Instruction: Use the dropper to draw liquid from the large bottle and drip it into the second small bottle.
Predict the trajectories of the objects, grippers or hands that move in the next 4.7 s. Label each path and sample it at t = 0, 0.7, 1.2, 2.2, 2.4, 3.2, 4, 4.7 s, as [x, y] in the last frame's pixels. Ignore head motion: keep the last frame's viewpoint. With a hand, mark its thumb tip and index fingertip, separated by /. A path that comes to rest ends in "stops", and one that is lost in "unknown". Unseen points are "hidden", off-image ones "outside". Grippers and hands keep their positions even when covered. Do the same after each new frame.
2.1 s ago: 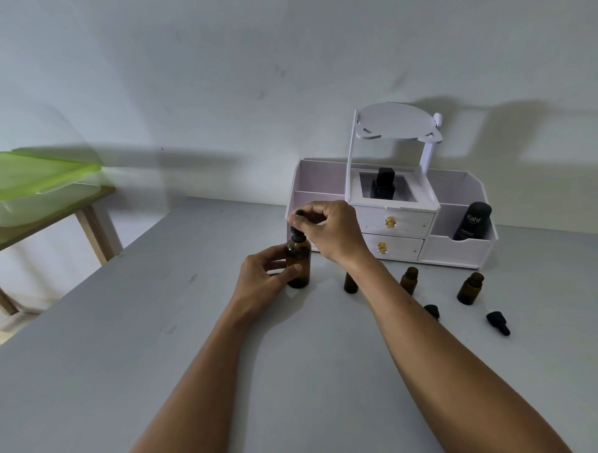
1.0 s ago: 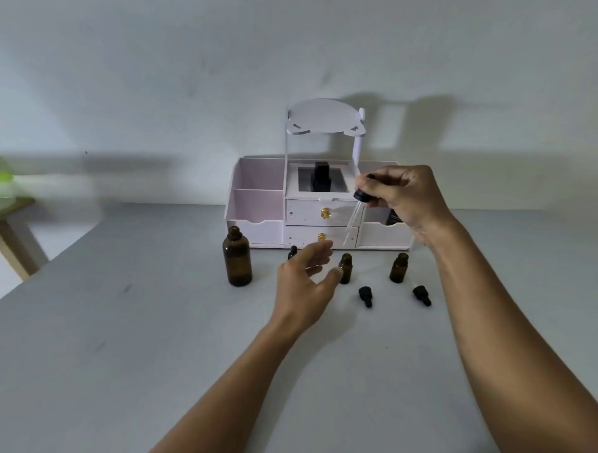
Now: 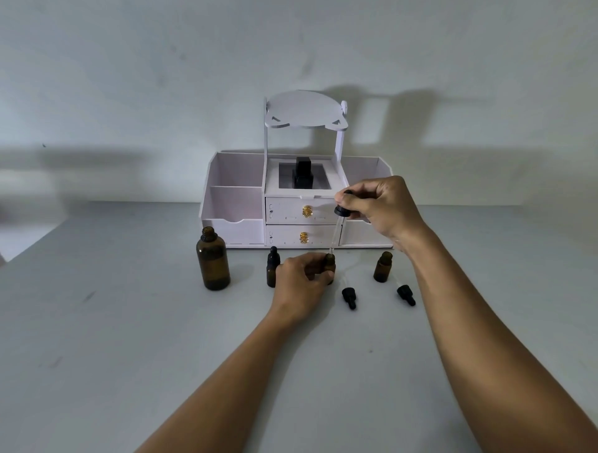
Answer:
large glass dropper with black cap: [343, 209] [347, 211] [349, 170] [219, 187] [208, 207] [210, 235] [213, 156] [358, 189]
left hand: [330, 273]/[329, 256] [331, 275]/[330, 258] [316, 273]/[307, 249] [214, 272]/[211, 245] [214, 271]/[211, 244] [215, 269]/[210, 242] [192, 251]/[166, 220] [338, 279]/[322, 244]
right hand: [338, 197]/[339, 195] [340, 198]/[341, 196] [349, 152]/[350, 147] [219, 170]/[217, 168] [202, 195]/[204, 192] [203, 218]/[206, 220] [210, 138]/[212, 137] [354, 172]/[355, 170]

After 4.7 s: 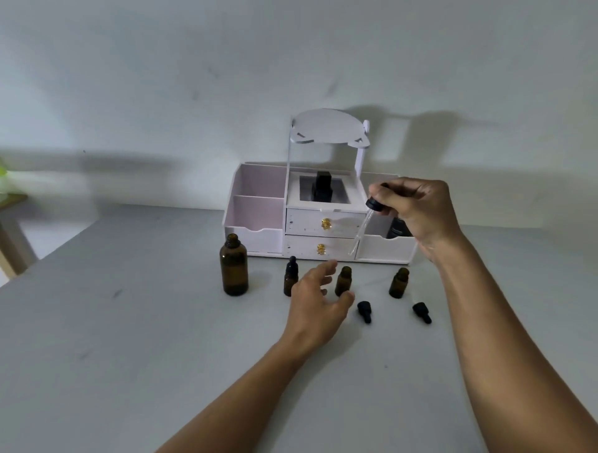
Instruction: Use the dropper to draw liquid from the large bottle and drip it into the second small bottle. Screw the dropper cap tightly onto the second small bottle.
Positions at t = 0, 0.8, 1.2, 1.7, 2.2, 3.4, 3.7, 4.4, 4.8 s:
large glass dropper with black cap: [376, 204] [361, 223] [357, 226] [362, 205] [306, 179] [228, 239] stops
small black dropper cap: [364, 309] [364, 309] [364, 309] [364, 309] [364, 309] [364, 309] [364, 309] [358, 307] [371, 247]
left hand: [351, 290]/[336, 255] [341, 287]/[342, 270] [341, 285]/[342, 269] [347, 289]/[332, 258] [234, 246]/[224, 238] [234, 275]/[229, 248] [222, 255]/[210, 231] [339, 288]/[328, 257] [341, 286]/[336, 268]
right hand: [371, 187]/[373, 186] [356, 209]/[357, 207] [350, 211]/[353, 211] [359, 190]/[360, 187] [308, 165]/[311, 161] [222, 229]/[227, 212] [288, 226]/[289, 210] [349, 306]/[358, 292] [359, 258]/[372, 244]

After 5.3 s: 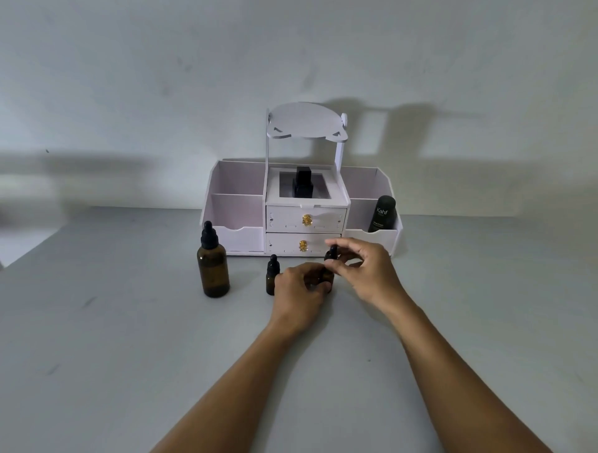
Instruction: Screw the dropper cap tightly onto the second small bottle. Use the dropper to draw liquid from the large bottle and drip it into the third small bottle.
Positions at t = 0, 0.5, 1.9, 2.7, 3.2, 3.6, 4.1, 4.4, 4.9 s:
left hand: [327, 282]/[330, 267] [327, 280]/[330, 267] [327, 282]/[328, 268] [326, 282]/[330, 267] [327, 281]/[330, 266] [328, 285]/[315, 257] [212, 253]/[202, 236] [214, 271]/[193, 239] [218, 275]/[209, 250]
right hand: [327, 261]/[326, 242] [331, 263]/[332, 247] [328, 267]/[333, 252] [331, 265]/[334, 247] [330, 265]/[332, 252] [333, 260]/[339, 244] [257, 218]/[254, 204] [207, 228]/[216, 210] [203, 225]/[204, 225]

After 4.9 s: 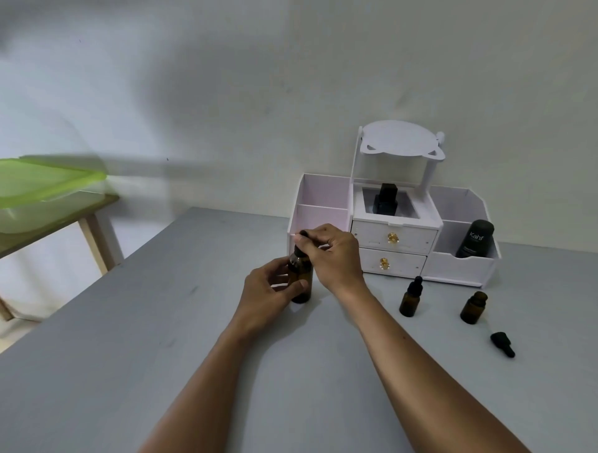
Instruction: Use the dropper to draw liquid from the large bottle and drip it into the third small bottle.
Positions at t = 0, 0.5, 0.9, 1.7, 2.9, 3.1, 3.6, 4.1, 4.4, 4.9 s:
large glass dropper with black cap: [301, 249] [301, 249] [324, 185] [545, 261] [523, 262] [522, 263] [521, 263] [553, 235] [453, 207] [353, 205]
left hand: [305, 282]/[297, 257] [303, 284]/[297, 255] [302, 257]/[271, 225] [484, 331]/[458, 287] [475, 313]/[476, 292] [473, 312]/[475, 293] [475, 311]/[474, 291] [475, 329]/[460, 294] [362, 270]/[364, 254] [301, 284]/[296, 251]
right hand: [298, 234]/[298, 234] [300, 233]/[298, 230] [326, 174]/[327, 161] [548, 247]/[556, 244] [530, 250]/[527, 250] [528, 249]/[526, 250] [525, 249]/[524, 249] [563, 223]/[568, 217] [462, 196]/[462, 188] [358, 193]/[358, 189]

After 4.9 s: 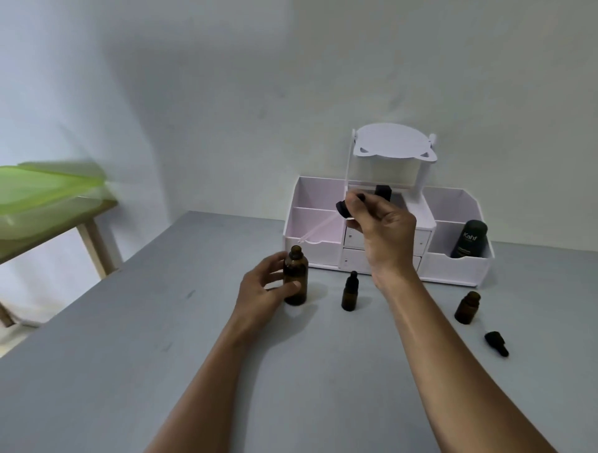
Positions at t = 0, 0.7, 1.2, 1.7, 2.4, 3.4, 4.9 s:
large glass dropper with black cap: [345, 208] [305, 218] [295, 252] [296, 252] [354, 172] [530, 249] [532, 235]
left hand: [296, 287]/[291, 254] [295, 286]/[292, 258] [295, 284]/[292, 258] [295, 285]/[291, 259] [296, 263]/[278, 238] [483, 312]/[459, 280] [470, 327]/[454, 294]
right hand: [350, 197]/[350, 192] [305, 207]/[304, 202] [293, 237]/[291, 235] [293, 236]/[291, 237] [357, 157]/[354, 147] [530, 232]/[529, 232] [538, 218]/[538, 215]

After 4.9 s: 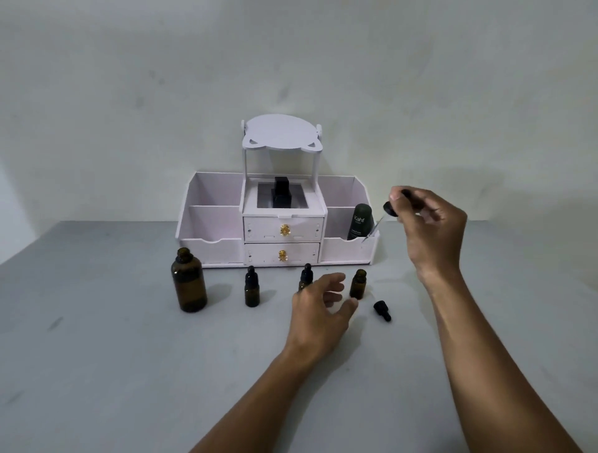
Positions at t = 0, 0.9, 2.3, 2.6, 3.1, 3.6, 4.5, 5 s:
large glass dropper with black cap: [392, 208] [217, 203] [181, 253] [182, 214] [303, 181] [394, 218] [385, 238] [382, 239]
left hand: [355, 297]/[343, 270] [188, 295]/[182, 261] [188, 293]/[186, 267] [190, 294]/[184, 262] [234, 270]/[230, 260] [359, 299]/[345, 270] [362, 290]/[361, 276] [361, 290]/[361, 274]
right hand: [394, 193]/[394, 190] [219, 190]/[217, 188] [175, 237]/[175, 237] [174, 200]/[176, 198] [304, 166]/[302, 164] [394, 201]/[392, 202] [384, 222]/[383, 225] [382, 222]/[382, 231]

